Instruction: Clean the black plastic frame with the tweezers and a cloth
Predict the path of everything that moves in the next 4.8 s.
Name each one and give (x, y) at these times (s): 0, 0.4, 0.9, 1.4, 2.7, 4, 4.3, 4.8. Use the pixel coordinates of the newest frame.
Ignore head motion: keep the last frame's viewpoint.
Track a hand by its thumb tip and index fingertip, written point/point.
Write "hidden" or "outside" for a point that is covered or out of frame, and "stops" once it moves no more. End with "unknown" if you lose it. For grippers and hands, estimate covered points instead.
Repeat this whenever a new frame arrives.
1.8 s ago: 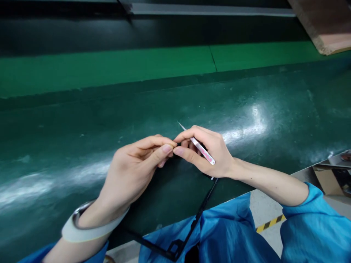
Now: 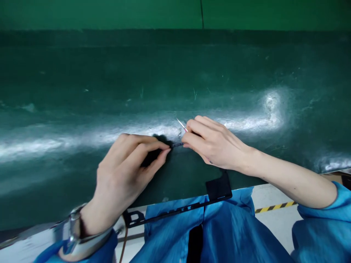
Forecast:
left hand: (165, 153)/(171, 148) (166, 154)/(172, 149) (160, 152)/(163, 150) (167, 151)/(172, 149) (158, 146)/(161, 149) (157, 151)/(161, 152) (163, 151)/(168, 149) (159, 148)/(163, 151)
right hand: (188, 138)/(191, 144) (184, 139)/(184, 144) stops

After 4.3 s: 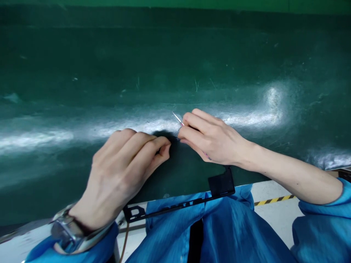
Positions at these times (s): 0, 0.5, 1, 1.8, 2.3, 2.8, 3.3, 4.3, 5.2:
left hand: (163, 146)/(168, 144) (158, 143)/(163, 146) (162, 147)/(166, 146) (158, 151)/(166, 144) (149, 161)/(171, 145) (149, 160)/(171, 143) (143, 161)/(165, 147) (168, 145)/(169, 139) (165, 139)/(169, 143)

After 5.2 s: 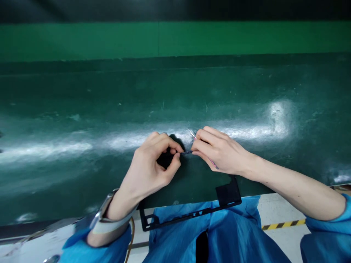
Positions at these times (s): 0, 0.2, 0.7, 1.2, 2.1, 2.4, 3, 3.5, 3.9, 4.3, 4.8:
left hand: (178, 151)/(181, 154) (179, 152)/(182, 155) (178, 152)/(182, 155) (176, 153)/(181, 155) (177, 151)/(182, 155) (178, 152)/(182, 154) (171, 160)/(173, 159) (173, 159)/(175, 162) (167, 157)/(169, 161) (171, 160)/(176, 160) (170, 154)/(172, 159)

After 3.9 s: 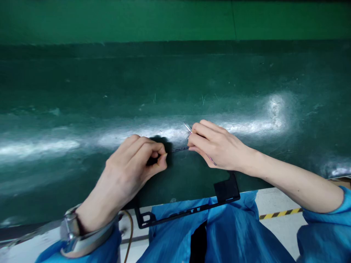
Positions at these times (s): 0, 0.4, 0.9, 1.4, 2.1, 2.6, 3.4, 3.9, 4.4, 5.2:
left hand: (162, 153)/(164, 157) (166, 157)/(172, 156) (165, 150)/(167, 156) (174, 149)/(170, 149) (168, 148)/(172, 150) (176, 152)/(182, 151) (175, 152)/(180, 151) (172, 152)/(176, 151) (178, 150)/(180, 151) (177, 149)/(177, 150)

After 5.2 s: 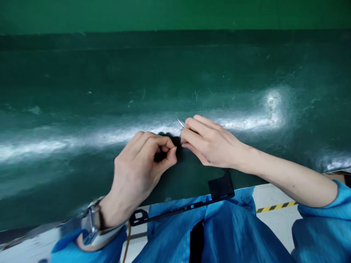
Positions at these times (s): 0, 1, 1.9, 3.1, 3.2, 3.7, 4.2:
black plastic frame: (177, 178) (177, 179) (204, 138) (183, 127) stops
metal tweezers with pink label: (188, 132) (187, 132) (215, 124) (154, 156) (146, 159) (156, 155) hidden
white cloth: hidden hidden outside (110, 169) (112, 168) (120, 155) (129, 155)
left hand: (170, 147)/(170, 148) (163, 151)/(156, 154) (154, 146)/(143, 143) (56, 168)/(133, 151) (88, 177)/(136, 150) (103, 170)/(116, 165) (127, 167)/(117, 173)
right hand: (189, 140)/(186, 142) (187, 140)/(186, 142) (203, 136)/(192, 115) (121, 173)/(129, 155) (139, 169)/(143, 158) (153, 163)/(126, 134) (98, 156)/(138, 149)

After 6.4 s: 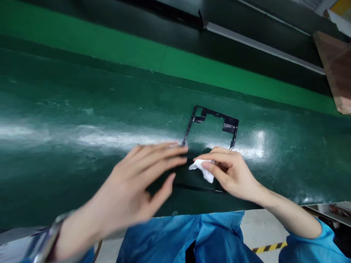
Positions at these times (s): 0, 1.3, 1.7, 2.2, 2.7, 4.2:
white cloth: (203, 169) (198, 158) (199, 160) (198, 166) (198, 163) (198, 167)
left hand: (174, 175)/(190, 158) (205, 127)/(203, 107) stops
right hand: (199, 165)/(192, 163) (205, 146)/(201, 154) (204, 146)/(203, 155) (204, 154)/(197, 159) (202, 147)/(198, 156) (205, 155)/(199, 163)

